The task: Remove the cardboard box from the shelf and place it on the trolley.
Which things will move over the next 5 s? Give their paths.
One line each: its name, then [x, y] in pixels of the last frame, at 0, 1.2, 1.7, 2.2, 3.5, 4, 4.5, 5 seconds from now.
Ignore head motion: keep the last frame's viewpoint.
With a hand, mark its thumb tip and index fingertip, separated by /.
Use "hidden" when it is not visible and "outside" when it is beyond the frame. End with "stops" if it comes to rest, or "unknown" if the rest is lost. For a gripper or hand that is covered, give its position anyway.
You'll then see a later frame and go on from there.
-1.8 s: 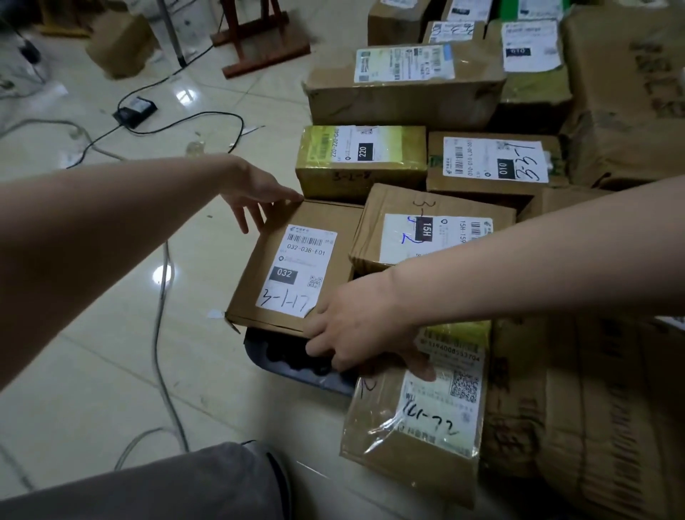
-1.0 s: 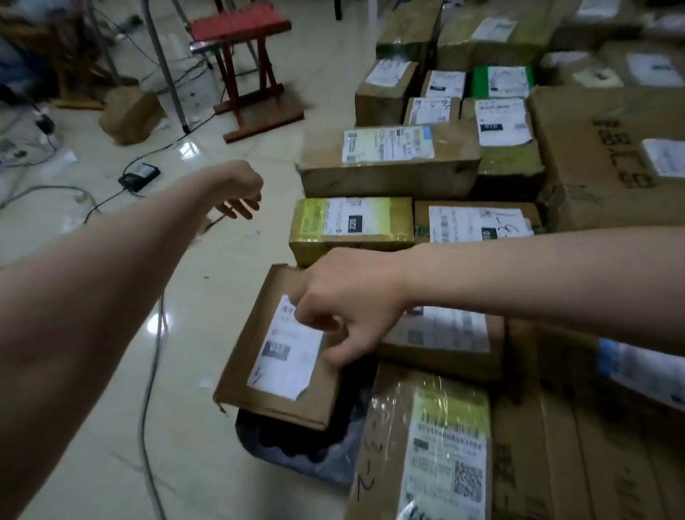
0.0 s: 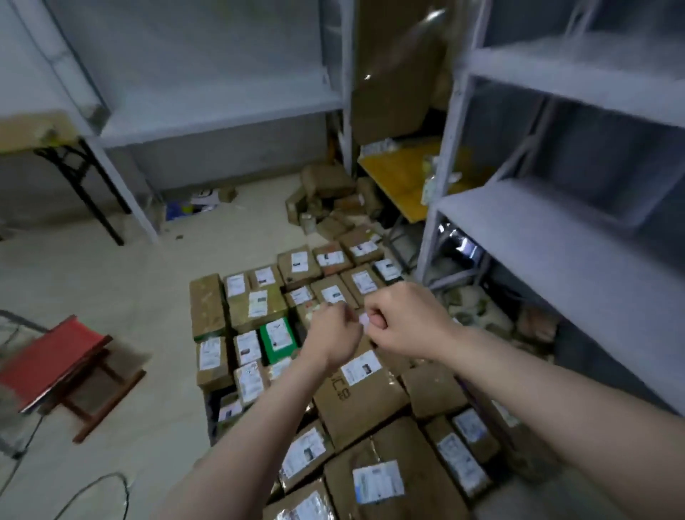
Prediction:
yellow-taped cardboard box marked 3-1-1: hidden hidden hidden hidden outside hidden outside [411, 200]

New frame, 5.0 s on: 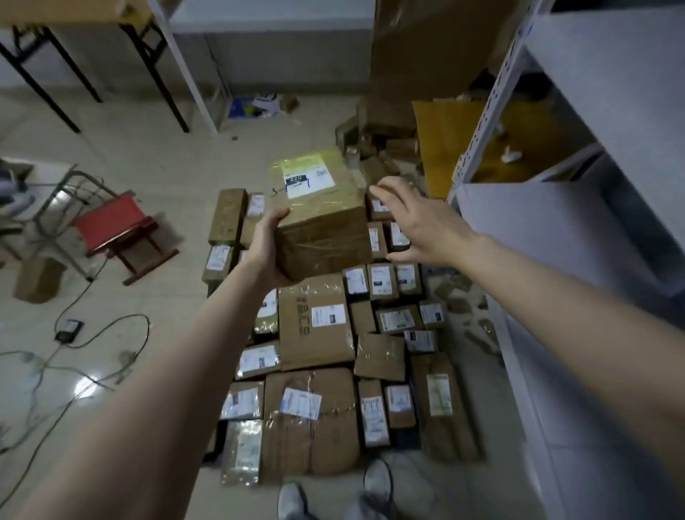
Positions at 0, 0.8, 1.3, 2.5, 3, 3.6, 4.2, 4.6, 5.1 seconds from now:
yellow-taped cardboard box marked 3-1-1: [317, 214] [250, 351] [63, 413] outside outside [139, 149] [221, 192] [247, 228] [250, 229]
left hand: [293, 210]/[308, 229] [240, 351]/[255, 362] [49, 412]/[79, 415] outside outside/[22, 231] [142, 151]/[156, 166] [224, 194]/[230, 201] [252, 231]/[259, 236] [263, 227]/[271, 234]
right hand: [387, 256]/[377, 185] [384, 362]/[397, 346] [222, 426]/[230, 413] [100, 311]/[107, 303] [102, 297]/[99, 290] [185, 253]/[175, 247] [213, 276]/[216, 276] [241, 300]/[241, 300] [245, 285]/[262, 282]

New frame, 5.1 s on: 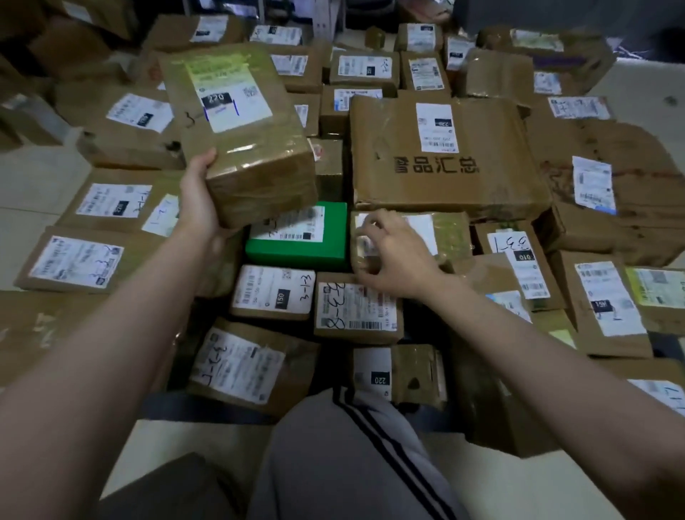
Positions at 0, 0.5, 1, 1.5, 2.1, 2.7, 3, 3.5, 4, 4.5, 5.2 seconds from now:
yellow-taped cardboard box marked 3-1-1: [241, 129] [277, 155] [286, 175] [296, 184] [289, 176] [306, 165] [287, 170] [206, 171] [176, 171] [187, 168] [177, 211]
small cardboard box marked 3-3-8: [359, 308] [362, 308] [397, 308] [397, 316] stops
worn narrow cardboard box marked 3-3-9: [398, 374] [398, 374] [398, 374] [399, 371] [390, 387] [395, 399] [406, 393] stops
small cardboard box marked 3-2-5: [254, 367] [254, 367] [254, 367] [254, 367] [254, 367] [254, 367] [262, 369] [256, 385] [242, 377] [245, 396] [223, 393]
left hand: [217, 152]/[239, 162] [253, 159]/[266, 174] [263, 183]/[268, 197] [270, 194]/[281, 208] [260, 181]/[276, 193] [276, 172]/[294, 187] [258, 177]/[271, 189] [172, 184]/[200, 197] [139, 182]/[166, 193] [149, 176]/[179, 191] [138, 226]/[161, 233]
right hand: [358, 275]/[358, 231] [354, 312]/[342, 267] [379, 334]/[370, 299] [354, 386]/[348, 355] [357, 414]/[355, 349] [360, 437]/[368, 370] [295, 422]/[311, 323] [298, 424]/[280, 330] [291, 423]/[281, 331] [313, 387]/[254, 313] [276, 338]/[216, 318]

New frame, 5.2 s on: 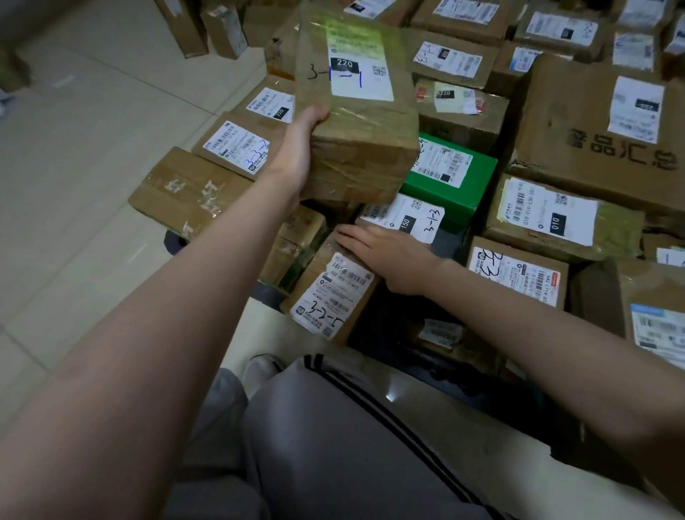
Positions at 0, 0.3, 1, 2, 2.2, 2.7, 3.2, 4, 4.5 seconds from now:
yellow-taped cardboard box marked 3-1-1: [356, 105] [394, 101] [483, 142] [418, 227] [497, 317] [540, 377] [483, 383] [515, 378] [515, 378]
small cardboard box marked 3-3-8: [517, 277] [517, 277] [517, 277] [517, 277] [517, 277] [517, 277] [517, 277] [507, 313] [514, 311]
worn narrow cardboard box marked 3-3-9: [460, 343] [481, 350] [501, 360] [683, 265] outside [679, 172] outside outside outside
small cardboard box marked 3-2-5: [334, 287] [366, 269] stops
left hand: [326, 105]/[330, 126] [348, 104]/[358, 126] [400, 139]/[401, 157] [319, 183]/[331, 197] [374, 266]/[371, 265] [452, 303]/[471, 301] [438, 301]/[469, 285] [501, 294]/[477, 275] [530, 295]/[493, 270]
right hand: [381, 268]/[338, 228] [404, 317]/[411, 274] [437, 337]/[429, 314] [629, 219]/[671, 229] outside [638, 201]/[669, 210] [643, 208]/outside [671, 206]/outside [653, 214]/outside

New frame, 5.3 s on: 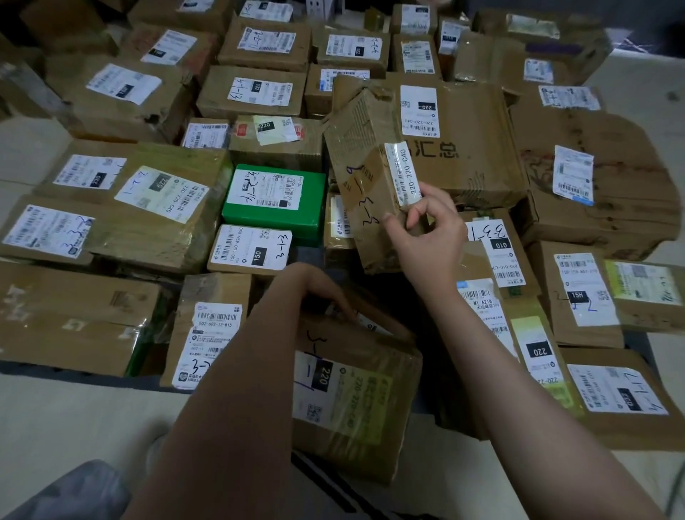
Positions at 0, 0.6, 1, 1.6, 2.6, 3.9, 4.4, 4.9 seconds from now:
yellow-taped cardboard box marked 3-1-1: [342, 395] [342, 395] [342, 395] [325, 397] [321, 348] stops
small cardboard box marked 3-3-8: [369, 317] [370, 310] [366, 290] [357, 289] stops
worn narrow cardboard box marked 3-3-9: [375, 180] [403, 174] [408, 166] [341, 182] [354, 188] [350, 148] [302, 156] [271, 155]
small cardboard box marked 3-1-3: [252, 250] [252, 250] [252, 250] [252, 250] [275, 262] stops
green box with white label: [274, 198] [274, 198] [274, 198] [274, 198] [274, 198] [282, 194] [230, 197] [230, 197]
wide yellow-taped cardboard box: [161, 206] [161, 206] [161, 206] [161, 206] [161, 206] [161, 206] [161, 206] [143, 222]
left hand: [360, 322]/[348, 321] [352, 314]/[339, 313] [336, 263]/[330, 279] [308, 367]/[302, 306] [269, 287]/[275, 233] [260, 219]/[278, 160] [220, 216]/[151, 152] [196, 243]/[112, 189]
right hand: [391, 216]/[411, 231] [418, 211]/[432, 226] [425, 207]/[444, 224] [362, 217]/[381, 230] [365, 211]/[381, 228] [357, 169]/[369, 188] [313, 174]/[327, 194] [286, 176]/[299, 193]

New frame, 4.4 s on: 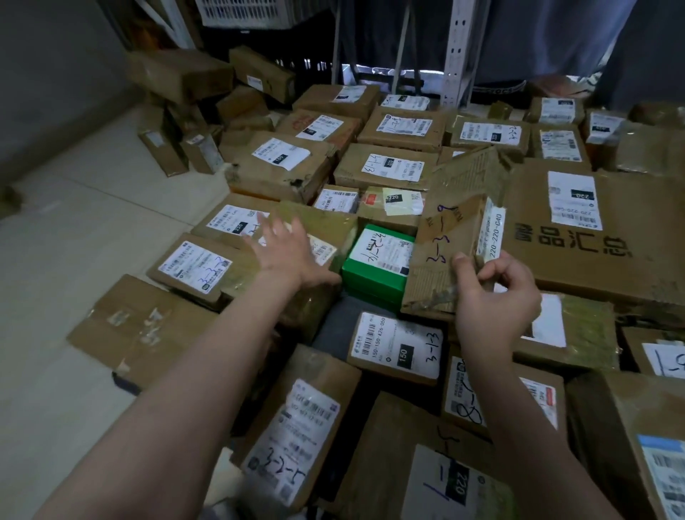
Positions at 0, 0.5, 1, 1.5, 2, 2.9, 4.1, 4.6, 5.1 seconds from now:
worn narrow cardboard box marked 3-3-9: [455, 236] [420, 231] [382, 256] [341, 273] [331, 279] [321, 213] [345, 275] [349, 282] [344, 285]
green box with white label: [380, 263] [380, 263] [380, 263] [380, 263] [406, 266] [409, 215] [424, 190] [410, 209] [406, 235]
wide yellow-taped cardboard box: [296, 263] [281, 276] [283, 283] [256, 283] stops
left hand: [339, 279]/[293, 211] [312, 302]/[253, 238] [324, 294]/[281, 229] [374, 248]/[352, 262] [344, 274]/[319, 224] [294, 195]/[317, 200] [379, 306]/[365, 239] [379, 296]/[353, 249] [369, 294]/[332, 252]
right hand: [462, 256]/[481, 281] [431, 254]/[445, 274] [385, 258]/[405, 279] [323, 283]/[355, 281] [378, 295]/[405, 239] [380, 218]/[451, 181] [398, 190]/[485, 176] [385, 206]/[462, 190] [370, 235]/[454, 204]

